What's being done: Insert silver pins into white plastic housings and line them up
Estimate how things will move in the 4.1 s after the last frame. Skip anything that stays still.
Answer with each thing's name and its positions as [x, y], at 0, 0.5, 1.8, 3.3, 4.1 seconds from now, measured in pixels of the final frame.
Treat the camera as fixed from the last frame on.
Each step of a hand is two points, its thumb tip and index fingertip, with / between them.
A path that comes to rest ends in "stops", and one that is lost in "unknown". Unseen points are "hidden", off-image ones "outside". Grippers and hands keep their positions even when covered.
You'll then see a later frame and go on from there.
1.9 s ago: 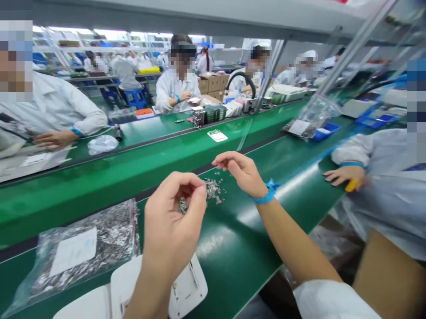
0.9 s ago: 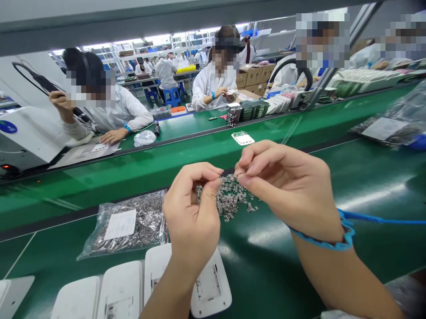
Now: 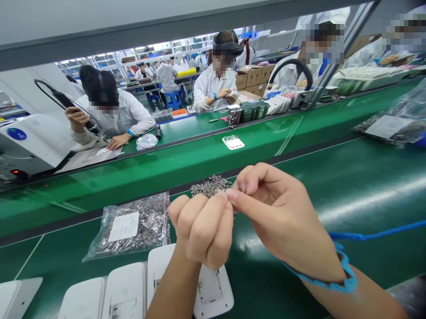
small tangle of silver pins: [227, 192] [218, 188] [224, 179] [284, 181] [254, 252]
left hand: [223, 199]/[232, 207] [211, 186]/[216, 189] [221, 182]/[224, 181] [279, 187]/[278, 183] [249, 262]/[256, 258]
right hand: [233, 189]/[250, 193] [225, 196]/[220, 182] [232, 183]/[220, 174] [296, 179]/[295, 178] [263, 256]/[266, 256]

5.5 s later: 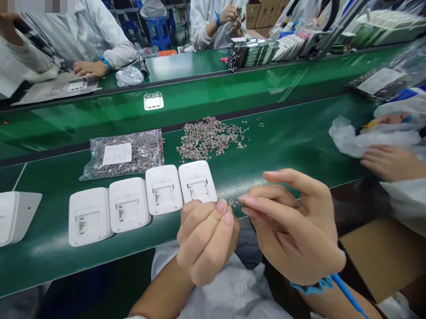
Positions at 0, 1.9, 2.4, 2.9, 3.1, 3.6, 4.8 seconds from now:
small tangle of silver pins: [232, 204] hidden hidden hidden [240, 223] [234, 224] [228, 233]

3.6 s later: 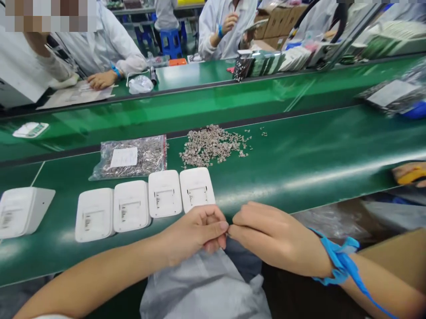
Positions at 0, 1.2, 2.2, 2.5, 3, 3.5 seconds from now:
small tangle of silver pins: [228, 232] [220, 241] [217, 243] hidden hidden hidden
left hand: [234, 220]/[225, 230] [220, 229]/[217, 259] [211, 246]/[206, 242] [208, 249]/[211, 250] [181, 222]/[183, 216] [238, 148]/[238, 153]
right hand: [236, 231]/[239, 240] [228, 244]/[223, 259] [218, 245]/[224, 253] [198, 274]/[191, 268] unknown

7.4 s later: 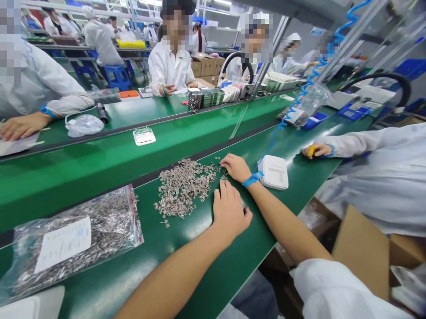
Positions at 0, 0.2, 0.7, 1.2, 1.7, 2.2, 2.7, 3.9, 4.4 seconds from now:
white plastic housing: [274, 172] [274, 172] [265, 176] [234, 202] [219, 244] [218, 244] [216, 244] [220, 243] [197, 279]
left hand: [245, 207]/[232, 185] [244, 205]/[227, 183] [248, 207]/[248, 194] [248, 232]/[241, 224] [203, 221]/[205, 221] [202, 223]/[203, 218] [205, 223]/[204, 218] [208, 228]/[208, 225] [171, 278]/[175, 274]
right hand: [221, 163]/[220, 166] [231, 158]/[229, 160] [264, 176]/[270, 169] [242, 192]/[236, 193] [221, 226]/[212, 227] [215, 230]/[217, 235] [217, 240]/[215, 231] [226, 238]/[215, 232] [244, 171]/[240, 171]

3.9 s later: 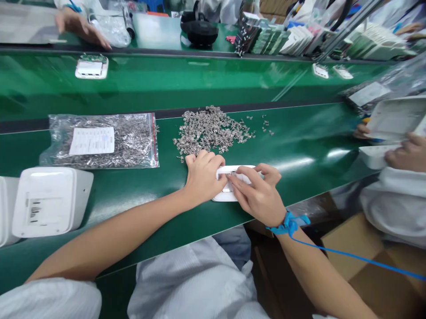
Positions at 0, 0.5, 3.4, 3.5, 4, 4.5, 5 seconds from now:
white plastic housing: [232, 183] [207, 204] [124, 197] stops
left hand: [220, 173]/[221, 170] [179, 195]/[182, 195] [243, 128]/[241, 126] [247, 128]/[249, 130] [260, 156]/[259, 153] [257, 143]/[254, 143] [256, 138]/[251, 132]
right hand: [236, 185]/[227, 177] [286, 126]/[280, 125] unknown

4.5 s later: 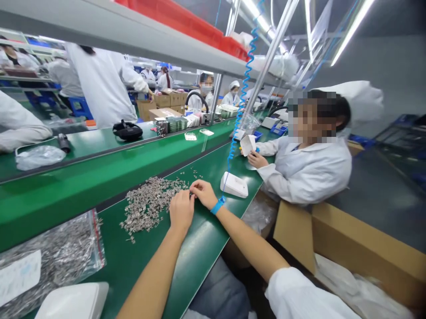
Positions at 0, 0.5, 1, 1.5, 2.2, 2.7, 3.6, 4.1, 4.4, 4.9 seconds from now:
white plastic housing: [234, 185] [234, 185] [231, 187] [214, 204] [207, 206] [208, 208] [212, 209] [215, 212] stops
left hand: [191, 196]/[191, 195] [187, 194]/[183, 191] [196, 203]/[198, 199] [199, 203]/[197, 196] [187, 204]/[189, 197] [188, 205]/[191, 198] [191, 204]/[195, 204] [201, 210]/[198, 207] stops
right hand: [189, 187]/[191, 188] [188, 198]/[187, 196] [232, 178]/[232, 180] [218, 190]/[219, 191] [203, 193]/[202, 195] [200, 199]/[202, 201] [203, 202]/[204, 203] [206, 205]/[208, 207] stops

